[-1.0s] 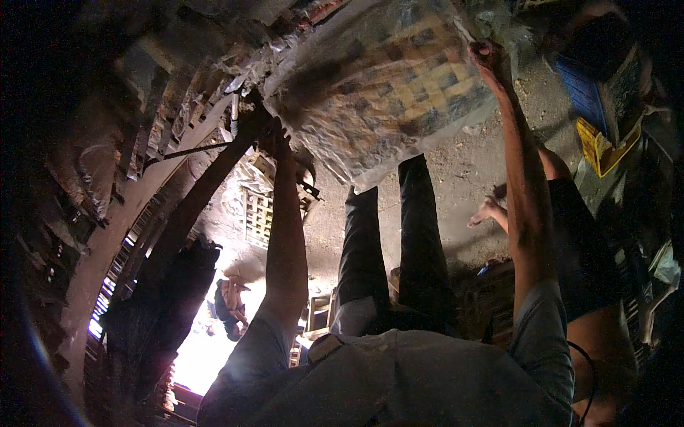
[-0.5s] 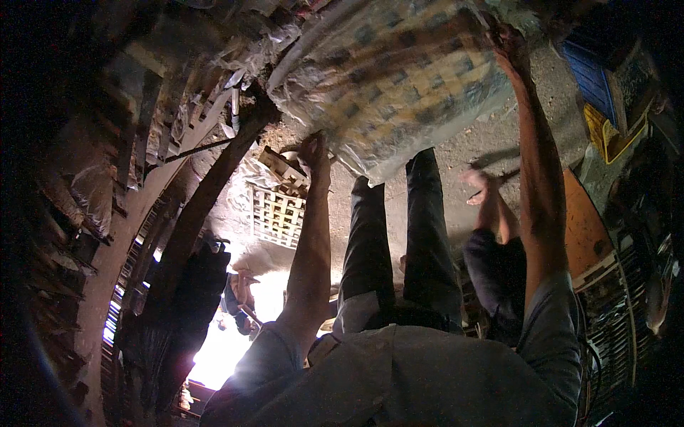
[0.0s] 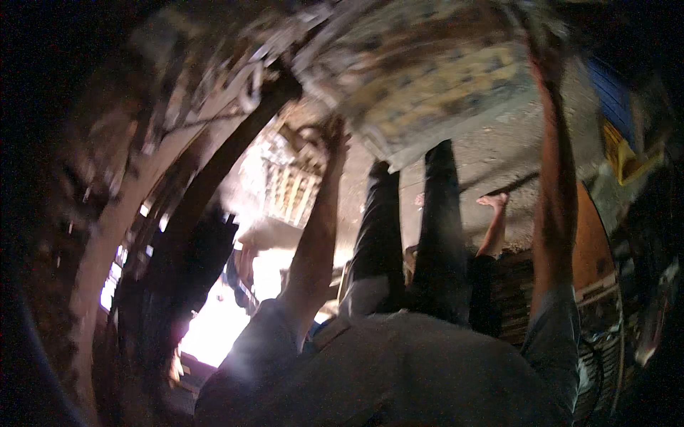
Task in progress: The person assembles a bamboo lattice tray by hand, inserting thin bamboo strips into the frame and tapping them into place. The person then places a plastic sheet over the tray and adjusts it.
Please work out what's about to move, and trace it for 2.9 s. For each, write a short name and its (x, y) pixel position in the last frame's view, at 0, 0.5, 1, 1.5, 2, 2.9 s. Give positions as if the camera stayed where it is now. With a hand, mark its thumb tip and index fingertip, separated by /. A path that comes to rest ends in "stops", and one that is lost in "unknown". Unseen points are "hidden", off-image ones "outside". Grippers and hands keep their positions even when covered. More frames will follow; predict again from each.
bamboo tray covered with plastic sheet: (422, 80) (422, 50) (422, 50) (422, 50) hidden hidden
bare bamboo lattice tray: (291, 194) (291, 194) (291, 194) (291, 194) (291, 194) (276, 218)
left hand: (342, 120)/(337, 118) (349, 228)/(356, 229) (361, 233)/(357, 226) (365, 253)/(368, 247) (375, 241)/(380, 235) (383, 236)/(388, 230)
right hand: (527, 43)/(539, 32) (510, 191)/(516, 184) (558, 108)/(561, 104) (391, 131)/(397, 123) (306, 185)/(312, 171) (283, 198)/(284, 192)

